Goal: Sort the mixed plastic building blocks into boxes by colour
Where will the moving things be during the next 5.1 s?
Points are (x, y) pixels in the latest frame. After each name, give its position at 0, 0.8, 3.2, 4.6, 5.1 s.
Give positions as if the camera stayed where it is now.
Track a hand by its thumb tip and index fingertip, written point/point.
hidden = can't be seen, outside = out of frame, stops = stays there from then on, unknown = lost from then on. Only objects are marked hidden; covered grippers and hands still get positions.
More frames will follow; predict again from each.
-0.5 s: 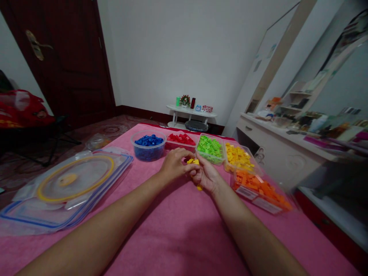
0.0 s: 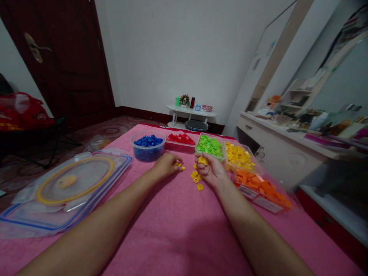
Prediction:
handful of yellow blocks: (202, 161) (188, 168) hidden hidden hidden
small bunch of yellow round blocks: (195, 176) (195, 176) (195, 176) (198, 170) (194, 165)
left hand: (183, 168)/(183, 162) (196, 149)/(195, 148) (181, 154)/(186, 159) (192, 174)/(194, 173) (195, 154)/(197, 151)
right hand: (202, 154)/(198, 155) (196, 155)/(185, 161) unknown

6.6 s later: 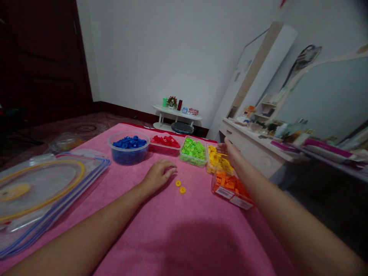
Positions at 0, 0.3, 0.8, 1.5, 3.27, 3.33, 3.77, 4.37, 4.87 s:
pair of yellow round blocks: (181, 187) (179, 185) (214, 150) hidden hidden hidden hidden hidden hidden
round lid with yellow rim: (25, 190) (25, 190) (25, 190) (25, 190) (28, 184) (23, 183) (114, 127) (130, 139) (130, 140)
left hand: (175, 169)/(177, 169) (172, 171)/(176, 169) (171, 172)/(175, 170) (171, 172)/(175, 172) (36, 209)/(57, 192) (23, 198)/(44, 181) (88, 113)/(94, 115) (115, 135)/(108, 139) (116, 138)/(110, 133)
right hand: (225, 138)/(217, 146) (179, 184)/(179, 170) (211, 149)/(212, 147) (218, 155)/(219, 159) (162, 201)/(167, 207) stops

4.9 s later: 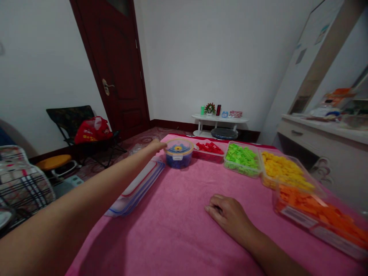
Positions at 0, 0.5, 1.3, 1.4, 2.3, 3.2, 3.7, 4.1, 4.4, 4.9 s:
round lid with yellow rim: (178, 148) (179, 147) (174, 143) stops
round tub of blue blocks: (178, 156) (179, 157) (177, 152) (176, 152) (173, 148) stops
rectangular lid with pink rim: (141, 179) hidden hidden hidden (134, 176) (128, 167) (144, 162) (194, 181) (205, 176) (203, 176)
clear box of red blocks: (209, 150) (209, 150) (209, 150) (209, 150) (209, 150) (206, 150) (201, 171) (203, 184) stops
left hand: (168, 147)/(164, 143) (187, 149)/(187, 143) (177, 155)/(185, 143) (176, 153)/(183, 142) (142, 193)/(132, 194) (132, 172)/(125, 175) (124, 139)/(128, 145) (183, 151)/(188, 151) (188, 157)/(188, 158) (187, 162)/(185, 158)
right hand: (209, 207)/(216, 214) (209, 207)/(215, 214) (208, 207)/(215, 214) (208, 207)/(215, 214) (208, 206)/(215, 214) (214, 159)/(210, 153) (213, 180)/(209, 181) (230, 163)/(222, 159) (228, 167)/(228, 164) (224, 168)/(224, 168)

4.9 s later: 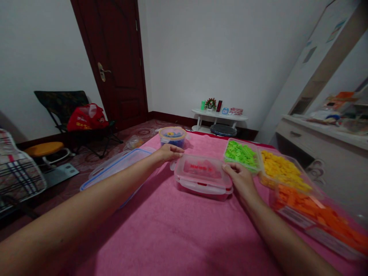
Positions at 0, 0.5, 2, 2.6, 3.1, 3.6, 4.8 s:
rectangular lid with pink rim: (202, 172) (203, 174) (201, 174) (202, 174) (203, 175) (203, 174) (207, 137)
clear box of red blocks: (202, 181) (202, 181) (202, 182) (202, 183) (203, 184) (203, 182) (206, 146)
left hand: (186, 157)/(184, 153) (188, 170)/(187, 153) (189, 171)/(188, 153) (191, 176)/(189, 155) (192, 179)/(189, 156) (185, 165)/(186, 168) (198, 141)/(201, 142)
right hand: (224, 165)/(224, 165) (224, 168)/(222, 164) (227, 169)/(225, 164) (228, 170)/(222, 161) (228, 172)/(220, 163) (228, 172)/(224, 177) (227, 172)/(222, 174)

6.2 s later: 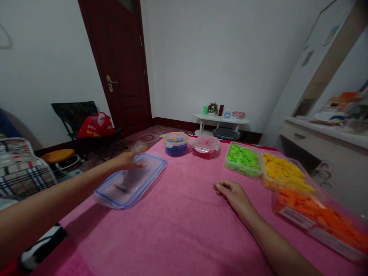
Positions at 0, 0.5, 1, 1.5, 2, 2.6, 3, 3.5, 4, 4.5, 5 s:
large lid with blue rim: (132, 180) (132, 180) (132, 180) (132, 180) (132, 180) (132, 180) (132, 180) (132, 180) (133, 180) (137, 186) (143, 185)
right hand: (215, 184)/(215, 187) (215, 186)/(215, 188) (216, 187)/(215, 189) (216, 186)/(214, 189) (215, 186)/(214, 189) (215, 187)/(214, 188) (215, 187)/(214, 189) (206, 186)/(204, 188) (160, 189)/(148, 181) (164, 192)/(155, 187) (165, 194)/(156, 185)

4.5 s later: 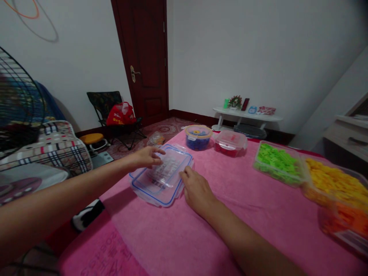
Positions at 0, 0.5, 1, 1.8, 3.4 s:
large lid with blue rim: (163, 176) (166, 175) (169, 176) (157, 166) (157, 166)
thin clear plastic lid: (162, 171) (164, 171) (166, 171) (261, 170) outside
left hand: (163, 163)/(165, 155) (170, 160)/(171, 155) (174, 160)/(175, 151) (233, 180)/(257, 189) (347, 213)/(348, 214)
right hand: (189, 186)/(179, 179) (189, 188)/(180, 177) (192, 188)/(181, 174) (285, 148)/(251, 151) outside

